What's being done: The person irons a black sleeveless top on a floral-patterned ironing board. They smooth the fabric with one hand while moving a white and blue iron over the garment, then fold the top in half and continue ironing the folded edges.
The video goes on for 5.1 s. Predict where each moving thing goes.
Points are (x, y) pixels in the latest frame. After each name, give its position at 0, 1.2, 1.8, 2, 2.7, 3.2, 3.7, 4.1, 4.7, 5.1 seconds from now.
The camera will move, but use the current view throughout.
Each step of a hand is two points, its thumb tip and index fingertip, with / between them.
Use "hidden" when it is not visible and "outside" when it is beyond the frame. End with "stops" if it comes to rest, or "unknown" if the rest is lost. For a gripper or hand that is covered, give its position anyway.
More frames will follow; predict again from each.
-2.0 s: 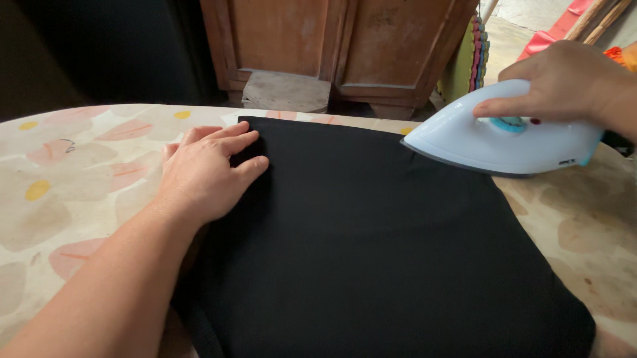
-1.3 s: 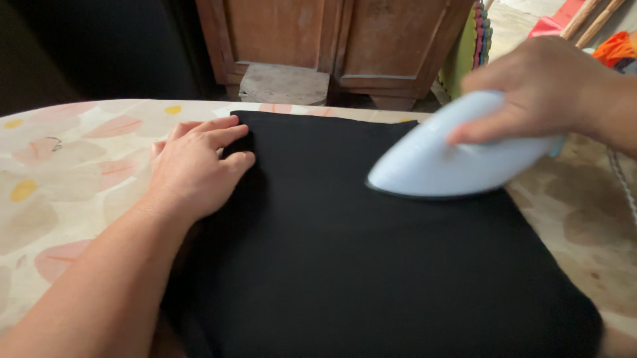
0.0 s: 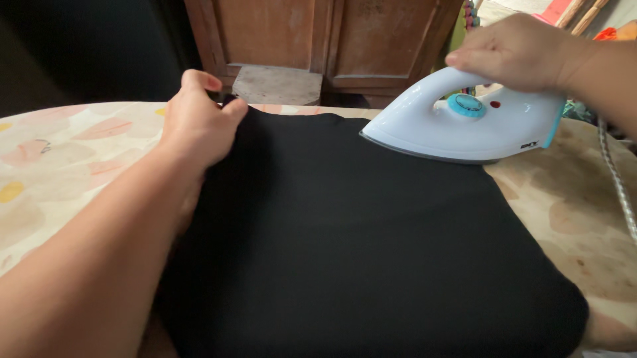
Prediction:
white and blue iron: (463, 121) (418, 122) (376, 122) (352, 124) (284, 122) (327, 120) (432, 123) (471, 127) (475, 134) (425, 134)
black sleeveless top: (360, 244) (354, 227) (357, 228) stops
left hand: (238, 106)/(212, 92) (234, 132)/(233, 113) (226, 131)/(218, 115) (219, 128)/(211, 114) (156, 115)/(145, 104) (210, 128)/(204, 118) (229, 137)/(228, 128) (227, 137)/(217, 115) (235, 114)/(209, 95) (219, 113)/(190, 97)
right hand: (453, 62)/(461, 72) (396, 64)/(424, 87) (345, 61)/(382, 88) (315, 56)/(355, 88) (228, 44)/(288, 78) (286, 51)/(338, 90) (405, 61)/(431, 89) (454, 65)/(473, 92) (459, 80)/(477, 96) (400, 80)/(428, 96)

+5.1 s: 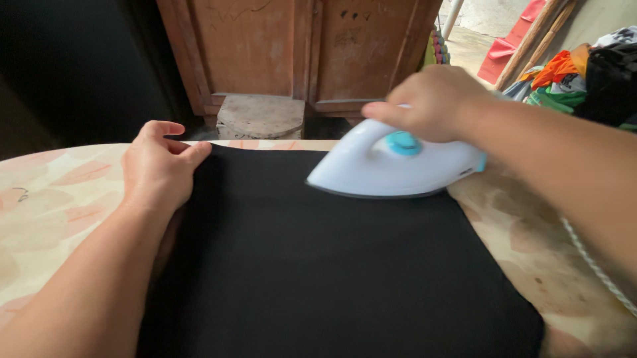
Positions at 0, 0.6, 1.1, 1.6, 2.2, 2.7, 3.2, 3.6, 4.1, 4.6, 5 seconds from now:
white and blue iron: (397, 160) (288, 169) (256, 158) (291, 157) (426, 155) (460, 165) (379, 181) (299, 183) (263, 160) (275, 205) (272, 232)
left hand: (203, 148)/(175, 133) (107, 131)/(105, 132) (110, 139)/(105, 132) (137, 133)/(133, 132) (240, 189)/(236, 154) (239, 191)/(236, 151) (152, 116)/(161, 114) (87, 115)/(129, 127) (72, 115)/(127, 125) (80, 113)/(137, 125) (88, 115)/(138, 124)
right hand: (370, 113)/(398, 125) (241, 106)/(296, 133) (198, 89)/(260, 119) (239, 93)/(294, 117) (399, 101)/(424, 115) (445, 119)/(454, 126) (349, 132)/(390, 150) (251, 120)/(307, 146) (204, 88)/(265, 112) (209, 149)/(287, 172) (209, 177)/(285, 192)

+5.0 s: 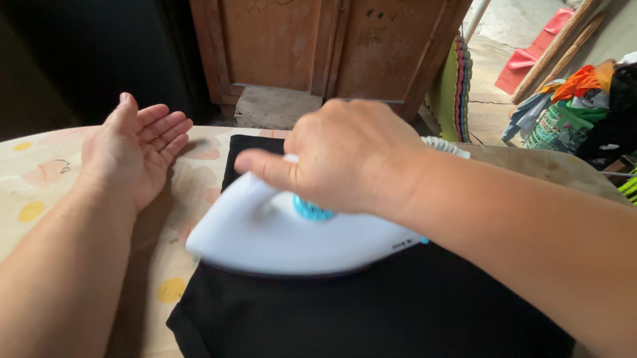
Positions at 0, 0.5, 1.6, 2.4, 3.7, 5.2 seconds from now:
white and blue iron: (307, 227) (308, 163) (451, 210) (470, 167) (429, 201) (542, 258)
black sleeveless top: (358, 286) (358, 286) (358, 286) (358, 286) (358, 286) (373, 264)
left hand: (122, 95)/(167, 108) (142, 100)/(175, 109) (263, 197)/(258, 150) (258, 198)/(254, 152) (242, 169)/(239, 151) (392, 159)/(381, 146)
right hand: (250, 166)/(319, 186) (264, 88)/(318, 127) (423, 153)/(461, 182) (454, 110)/(474, 135) (398, 153)/(426, 166) (535, 204)/(548, 215)

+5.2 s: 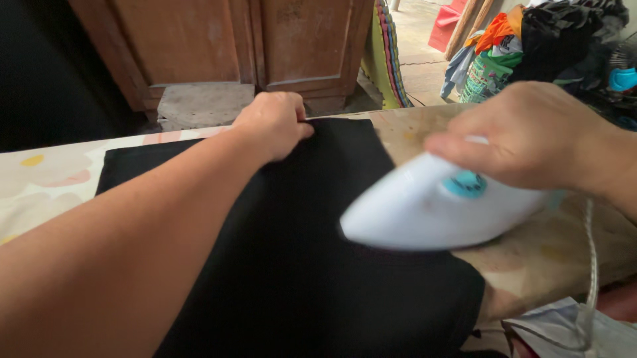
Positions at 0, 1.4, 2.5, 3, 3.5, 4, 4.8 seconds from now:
white and blue iron: (453, 202) (382, 133) (349, 121) (372, 117) (332, 124) (248, 140) (188, 145)
black sleeveless top: (294, 244) (279, 246) (276, 244) (275, 241) (279, 250) stops
left hand: (311, 133)/(300, 121) (131, 134)/(106, 121) (136, 146)/(112, 132) (133, 144)/(107, 135) (80, 139)/(80, 124) (51, 159)/(45, 124) (12, 133)/outside
right hand: (436, 151)/(455, 159) (352, 80)/(380, 98) (313, 64)/(355, 92) (340, 66)/(367, 81) (292, 71)/(330, 89) (185, 79)/(252, 109) (100, 73)/(188, 105)

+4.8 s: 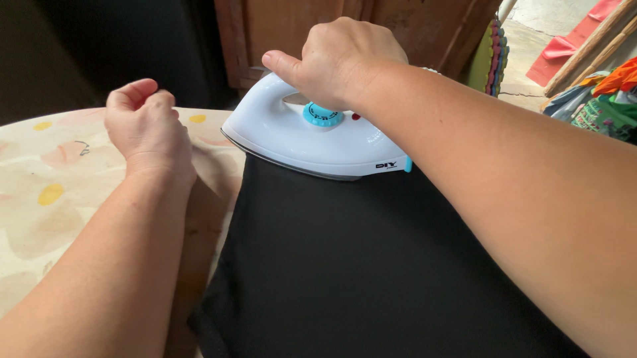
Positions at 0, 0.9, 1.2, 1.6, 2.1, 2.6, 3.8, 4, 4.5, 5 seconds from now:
white and blue iron: (317, 134) (317, 134) (329, 135) (380, 137) (479, 147) (512, 155) (399, 142) (370, 144) (320, 141) (373, 165)
left hand: (164, 92)/(154, 80) (611, 300)/(622, 190) (501, 352)/(531, 317) (230, 134)/(246, 95) (252, 153)/(237, 143) (257, 164)/(263, 136) (184, 126)/(182, 112) (171, 118)/(168, 107) (161, 118)/(162, 108) (149, 120)/(153, 104)
right hand: (270, 56)/(326, 98) (270, 59)/(323, 97) (274, 61)/(325, 98) (330, 71)/(369, 100) (444, 91)/(464, 109) (483, 104)/(498, 118) (339, 78)/(380, 109) (307, 70)/(356, 107) (265, 60)/(319, 97) (273, 107)/(328, 138)

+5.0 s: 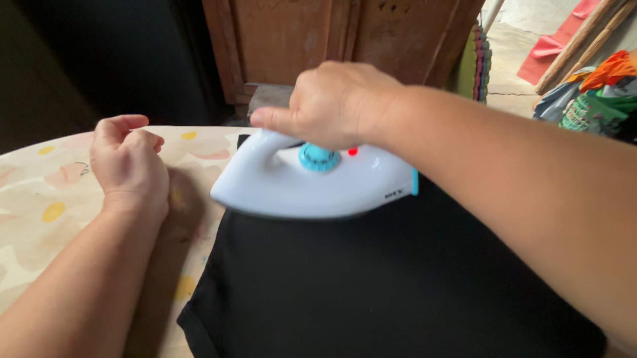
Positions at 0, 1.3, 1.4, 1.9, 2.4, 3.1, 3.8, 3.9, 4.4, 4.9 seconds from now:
white and blue iron: (314, 175) (445, 154) (478, 160) (552, 181) (575, 197) outside outside stops
black sleeveless top: (373, 257) (373, 257) (373, 257) (373, 257) (373, 257) (373, 257) (375, 251) (397, 265) (411, 278) (421, 231)
left hand: (142, 136)/(145, 120) (273, 209)/(260, 146) (271, 210)/(261, 148) (268, 208)/(258, 152) (267, 208)/(258, 150) (249, 185)/(210, 157) (255, 209)/(221, 186) (292, 198)/(286, 164) (334, 243)/(327, 198) (316, 286)/(322, 232)
right hand: (255, 119)/(313, 145) (405, 87)/(440, 122) (440, 92)/(473, 115) (523, 112)/(566, 139) (548, 128)/(575, 144) (598, 138)/(635, 199) (481, 153)/(496, 122) (428, 163)/(415, 126) (387, 179)/(377, 166) (485, 47)/(478, 35)

